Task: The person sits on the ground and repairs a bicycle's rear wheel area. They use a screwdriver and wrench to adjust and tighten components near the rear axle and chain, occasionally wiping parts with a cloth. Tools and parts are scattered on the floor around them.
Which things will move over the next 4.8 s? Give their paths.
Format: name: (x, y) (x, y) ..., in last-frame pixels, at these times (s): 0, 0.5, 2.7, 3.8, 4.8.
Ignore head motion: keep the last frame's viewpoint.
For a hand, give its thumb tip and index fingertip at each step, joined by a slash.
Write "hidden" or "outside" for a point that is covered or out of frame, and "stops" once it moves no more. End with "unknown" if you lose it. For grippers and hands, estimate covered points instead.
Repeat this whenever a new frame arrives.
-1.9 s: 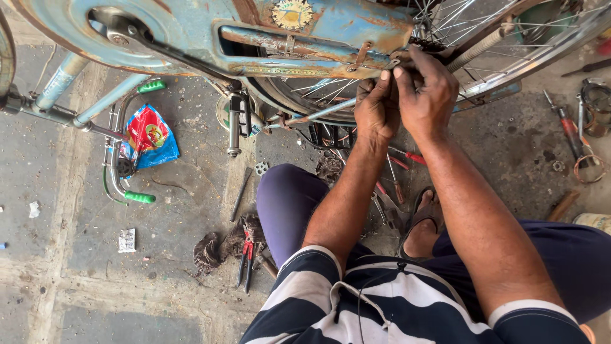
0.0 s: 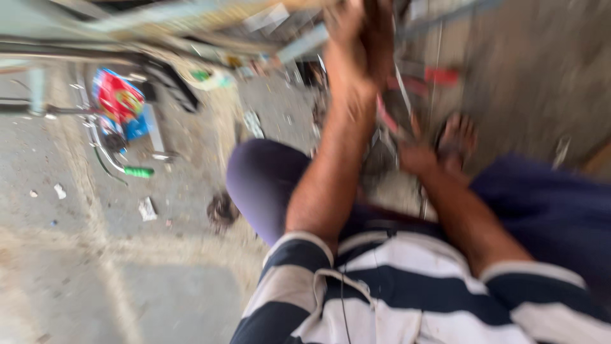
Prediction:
dark metal block tool: hidden outside hidden (378, 163) (378, 163)
left hand: (358, 8)/(353, 7) outside/(379, 4) unknown
right hand: (402, 160)/(403, 142) (497, 13)/outside (337, 124)/(337, 105) outside outside

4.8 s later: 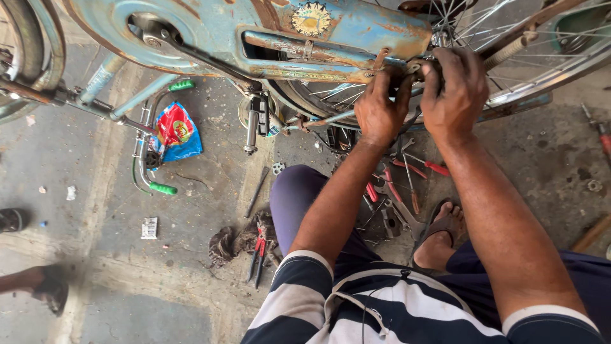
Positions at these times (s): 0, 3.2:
left hand: (410, 79)/(398, 72) (420, 41)/(416, 33)
right hand: (429, 65)/(436, 52) (421, 22)/(423, 18)

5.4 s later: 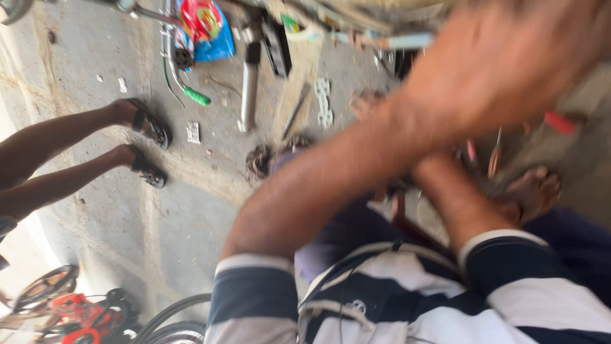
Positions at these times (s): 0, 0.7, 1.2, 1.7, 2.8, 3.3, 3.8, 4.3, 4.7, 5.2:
right hand: (392, 131)/(393, 119) (410, 117)/(407, 112) (510, 111)/(517, 102) (594, 74)/(609, 61) outside (609, 41)/outside (599, 13)/outside outside outside outside

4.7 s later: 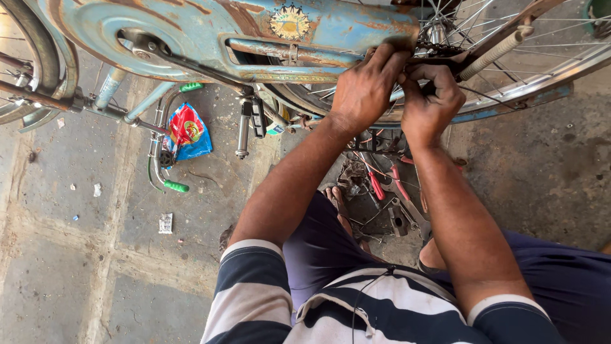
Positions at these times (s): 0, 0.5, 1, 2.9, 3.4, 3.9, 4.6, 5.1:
right hand: (405, 71)/(413, 74) (406, 71)/(415, 58) (415, 74)/(417, 50) unknown

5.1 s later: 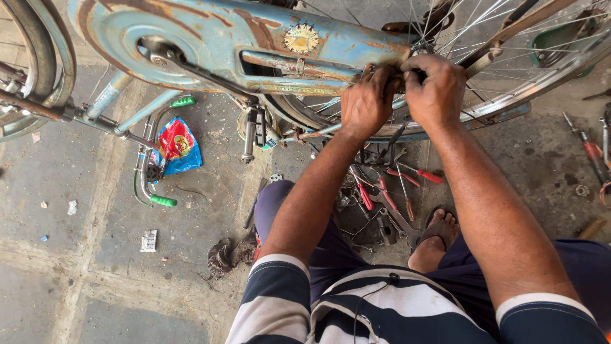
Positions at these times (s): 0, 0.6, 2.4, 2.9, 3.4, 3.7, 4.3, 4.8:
red-handled screwdriver: (422, 173) (422, 173) (422, 173) (422, 173) (422, 173) (418, 170) (437, 128) (418, 123)
left hand: (397, 82)/(392, 74) (393, 82)/(390, 70) (391, 95)/(394, 76) unknown
right hand: (410, 71)/(407, 66) (400, 86)/(402, 68) (408, 95)/(408, 87) unknown

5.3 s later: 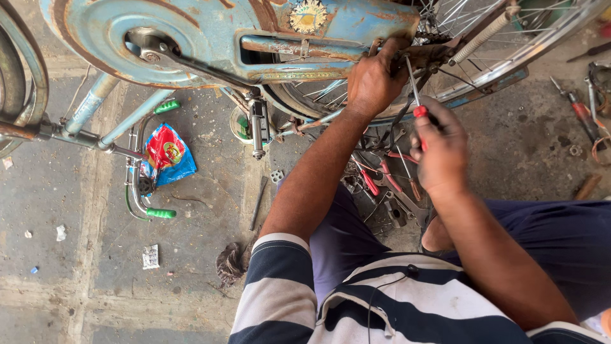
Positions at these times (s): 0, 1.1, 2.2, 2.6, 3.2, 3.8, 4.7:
right hand: (421, 122)/(425, 102) (422, 114)/(422, 106) (424, 112)/(418, 109) (422, 115)/(427, 104) (417, 123)/(422, 108) (422, 119)/(423, 108) (424, 115)/(438, 94)

